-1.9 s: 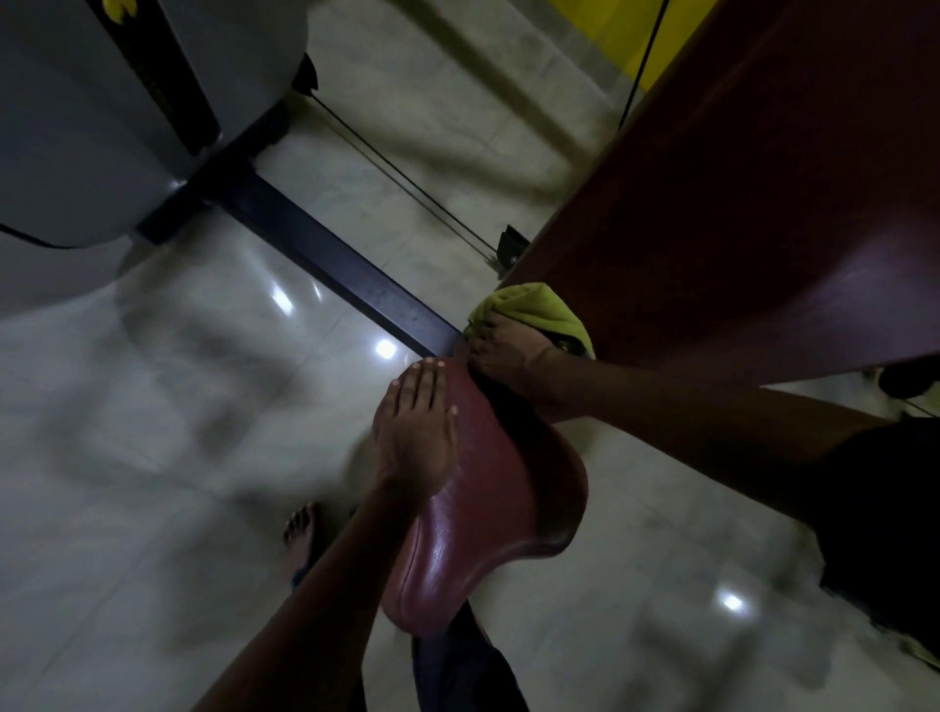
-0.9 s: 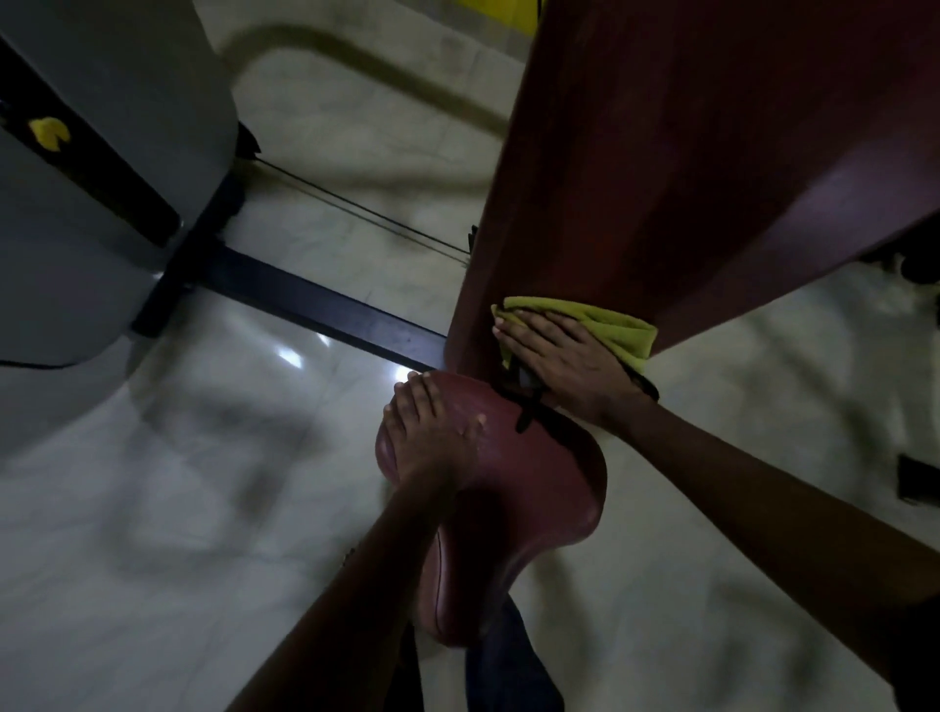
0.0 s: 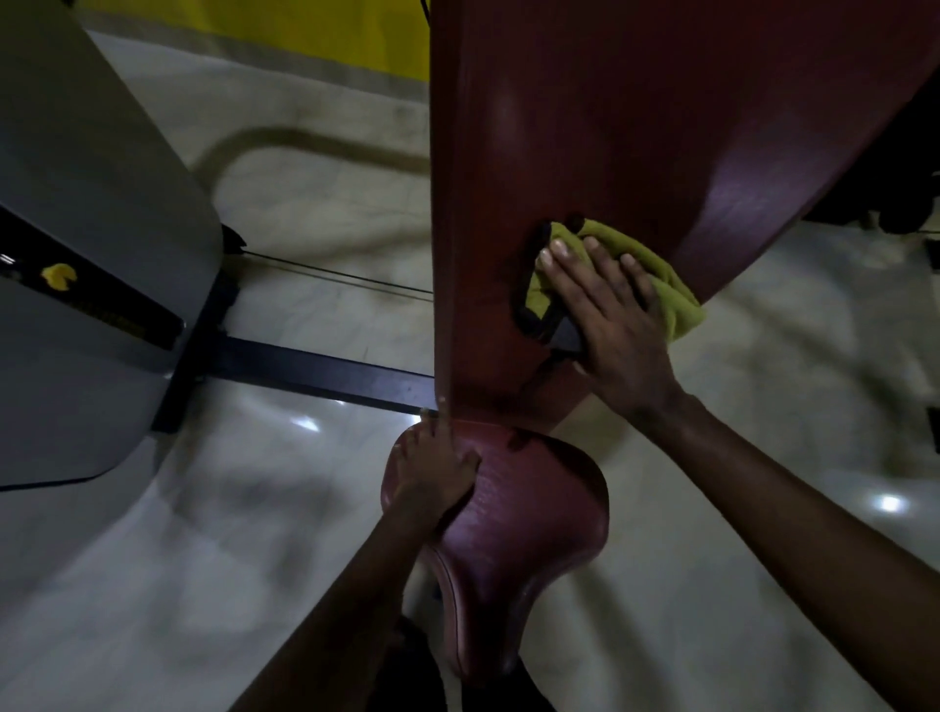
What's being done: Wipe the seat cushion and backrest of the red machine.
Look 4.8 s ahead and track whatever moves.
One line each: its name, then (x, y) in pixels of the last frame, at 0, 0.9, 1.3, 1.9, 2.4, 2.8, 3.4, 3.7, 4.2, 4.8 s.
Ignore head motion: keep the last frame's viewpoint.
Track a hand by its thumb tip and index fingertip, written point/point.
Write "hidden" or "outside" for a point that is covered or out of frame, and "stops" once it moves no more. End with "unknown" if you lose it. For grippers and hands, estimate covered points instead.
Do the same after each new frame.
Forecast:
yellow-green and grey cleaning cloth: (602, 288) (624, 187) (631, 74) (707, 44) (782, 61) (784, 163) (850, 95) (869, 25) (827, 159) (706, 265)
left hand: (480, 445)/(440, 395) (478, 171)/(426, 125) (446, 46)/(439, 33) outside outside outside outside outside outside (744, 104)/(795, 38)
right hand: (579, 325)/(556, 251) (589, 246)/(593, 108) (589, 159)/outside (632, 107)/outside (703, 126)/outside (720, 226)/(871, 78) (813, 123)/outside (858, 27)/outside (813, 171)/outside (692, 275)/(795, 243)

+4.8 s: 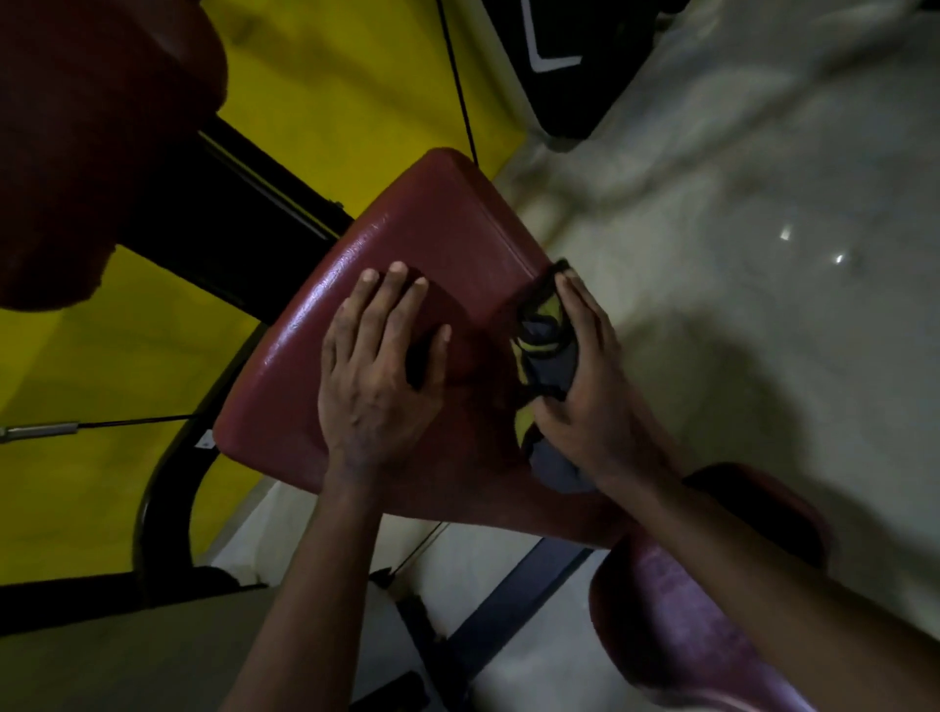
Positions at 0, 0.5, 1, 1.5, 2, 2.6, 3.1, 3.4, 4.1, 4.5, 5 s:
yellow-green and grey cleaning cloth: (546, 367) (615, 424) (618, 441) (637, 476) (639, 485) (577, 536) (544, 555) (552, 530) (576, 544) (550, 529) (471, 348)
left hand: (432, 324)/(408, 280) (486, 402)/(488, 356) (526, 435)/(544, 388) (523, 444)/(534, 397) (520, 446)/(531, 400) (487, 505)/(468, 467) (479, 508)/(462, 473) (471, 508)/(446, 480) (465, 513)/(445, 480) (451, 529)/(438, 477) (331, 435)/(244, 378)
right hand: (547, 385)/(568, 286) (602, 418)/(627, 366) (611, 435)/(639, 384) (632, 451)/(649, 418) (636, 443)/(647, 430) (571, 531)/(621, 480) (547, 525)/(583, 486) (544, 538)/(590, 478) (577, 520)/(624, 490) (556, 491)/(582, 458) (465, 401)/(467, 296)

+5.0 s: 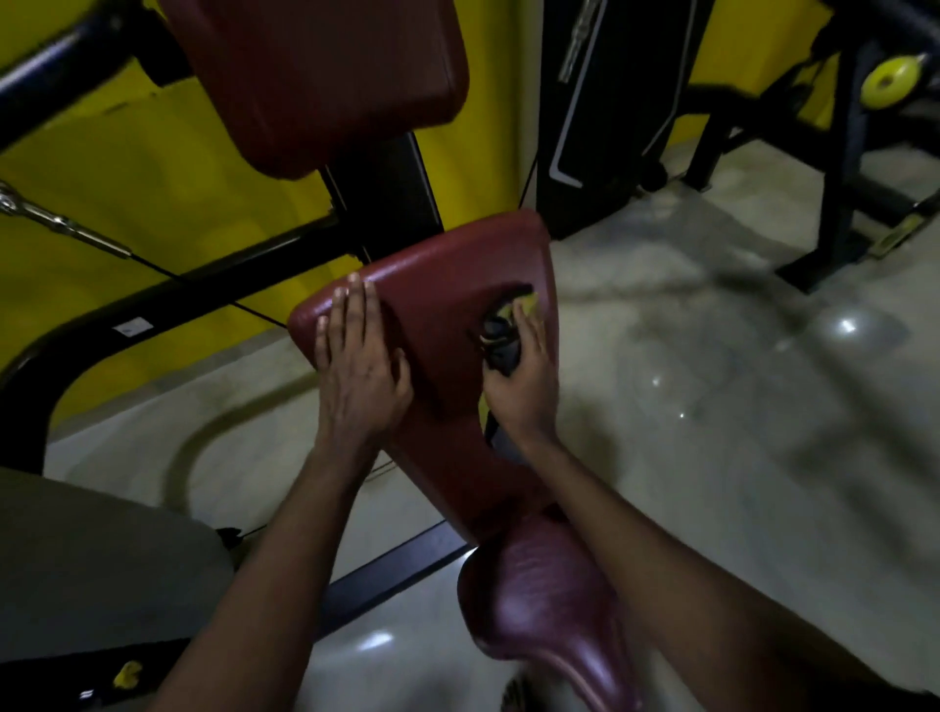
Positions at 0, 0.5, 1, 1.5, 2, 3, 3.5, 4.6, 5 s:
yellow-green and grey cleaning cloth: (505, 338) (487, 216) outside outside outside (435, 64) (431, 31) outside (296, 16)
left hand: (393, 352)/(361, 287) (371, 298)/(332, 244) (247, 70)/outside (241, 74)/outside (243, 84)/outside outside (210, 15)/outside (84, 64)/(195, 75) outside/(136, 22)
right hand: (487, 368)/(516, 307) (483, 236)/(476, 171) (396, 112)/outside (333, 27)/outside (289, 9)/outside (416, 56)/outside (415, 61)/outside (266, 62)/outside (269, 138)/(184, 9)

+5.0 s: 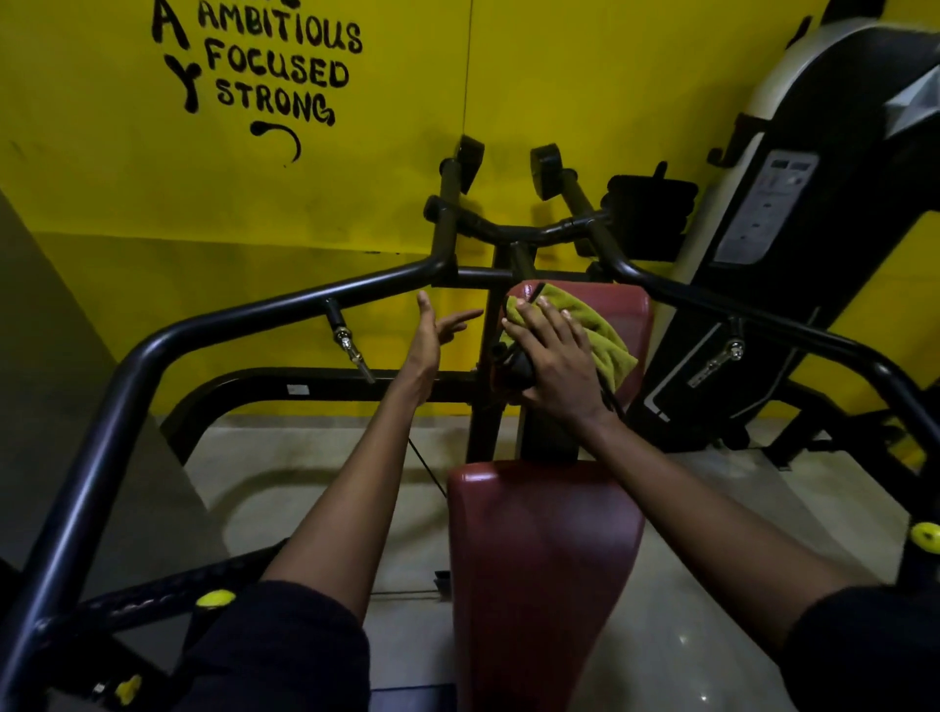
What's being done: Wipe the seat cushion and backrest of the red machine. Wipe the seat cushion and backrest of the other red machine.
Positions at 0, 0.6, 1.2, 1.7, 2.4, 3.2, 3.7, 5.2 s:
yellow-green and grey cleaning cloth: (566, 342) (561, 387) (624, 391) (616, 395) (587, 422) (489, 438) (544, 470) outside
left hand: (423, 296)/(485, 314) (478, 280)/(511, 291) (515, 324)/(504, 285) (543, 338)/(505, 289) (540, 348)/(513, 320) (537, 350)/(508, 332) (529, 338)/(499, 327) unknown
right hand: (516, 384)/(513, 320) (522, 424)/(499, 371) (595, 437)/(588, 360) (592, 432)/(595, 357) (620, 395)/(634, 393) (513, 408)/(504, 406) (547, 416)/(545, 418) outside

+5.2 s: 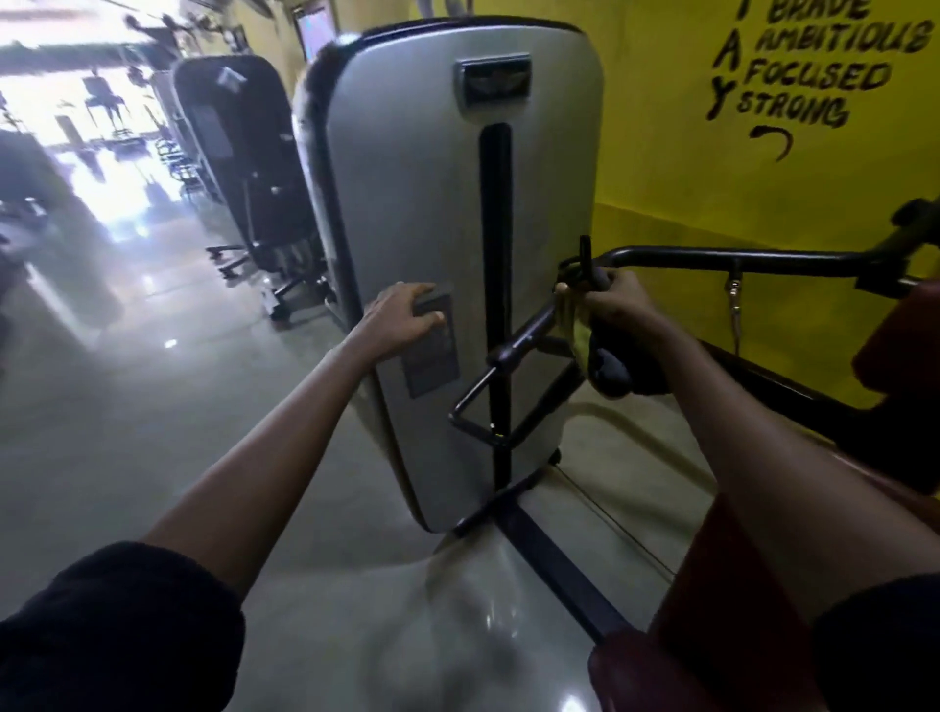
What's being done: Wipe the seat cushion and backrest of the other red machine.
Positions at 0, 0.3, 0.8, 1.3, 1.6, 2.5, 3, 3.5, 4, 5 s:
yellow-green and grey cleaning cloth: (592, 332) (473, 338) (282, 314) (267, 252) (268, 228) (300, 185) (324, 177) (356, 181) (373, 195) (370, 205)
left hand: (444, 317)/(429, 291) (323, 334)/(318, 305) (170, 303)/(168, 273) (134, 247)/(125, 222) (138, 225)/(135, 204) (215, 173)/(221, 163) (264, 168)/(268, 158) (309, 167)/(313, 160) (342, 179)/(348, 175) (349, 203)/(358, 194)
right hand: (556, 288)/(570, 294) (418, 291)/(442, 297) (241, 287)/(255, 282) (230, 228)/(245, 224) (241, 208)/(255, 207) (282, 163)/(296, 164) (313, 160)/(324, 163) (348, 164)/(359, 166) (369, 185)/(379, 183) (366, 201)/(379, 200)

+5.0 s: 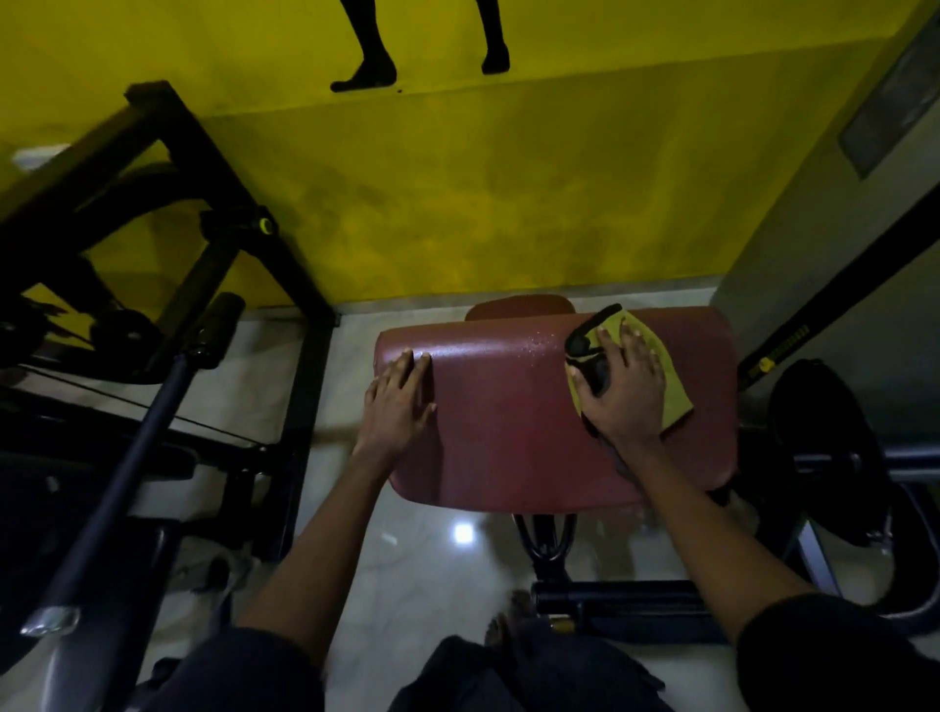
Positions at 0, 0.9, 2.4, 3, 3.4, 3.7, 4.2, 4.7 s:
yellow-green and grey cleaning cloth: (629, 373) (560, 433) (438, 438) (410, 430) (413, 452) (409, 443) (398, 404) (425, 468)
left hand: (434, 406)/(422, 357) (381, 447)/(380, 394) (326, 370)/(368, 368) (335, 308)/(364, 354) (355, 346)/(376, 353) (353, 341)/(375, 348) (346, 327)/(386, 349) (377, 399)/(371, 344)
right hand: (575, 369)/(606, 333) (516, 418)/(558, 388) (420, 472)/(402, 415) (372, 448)/(376, 406) (382, 479)/(383, 433) (375, 469)/(377, 422) (377, 414)/(393, 362) (405, 467)/(432, 421)

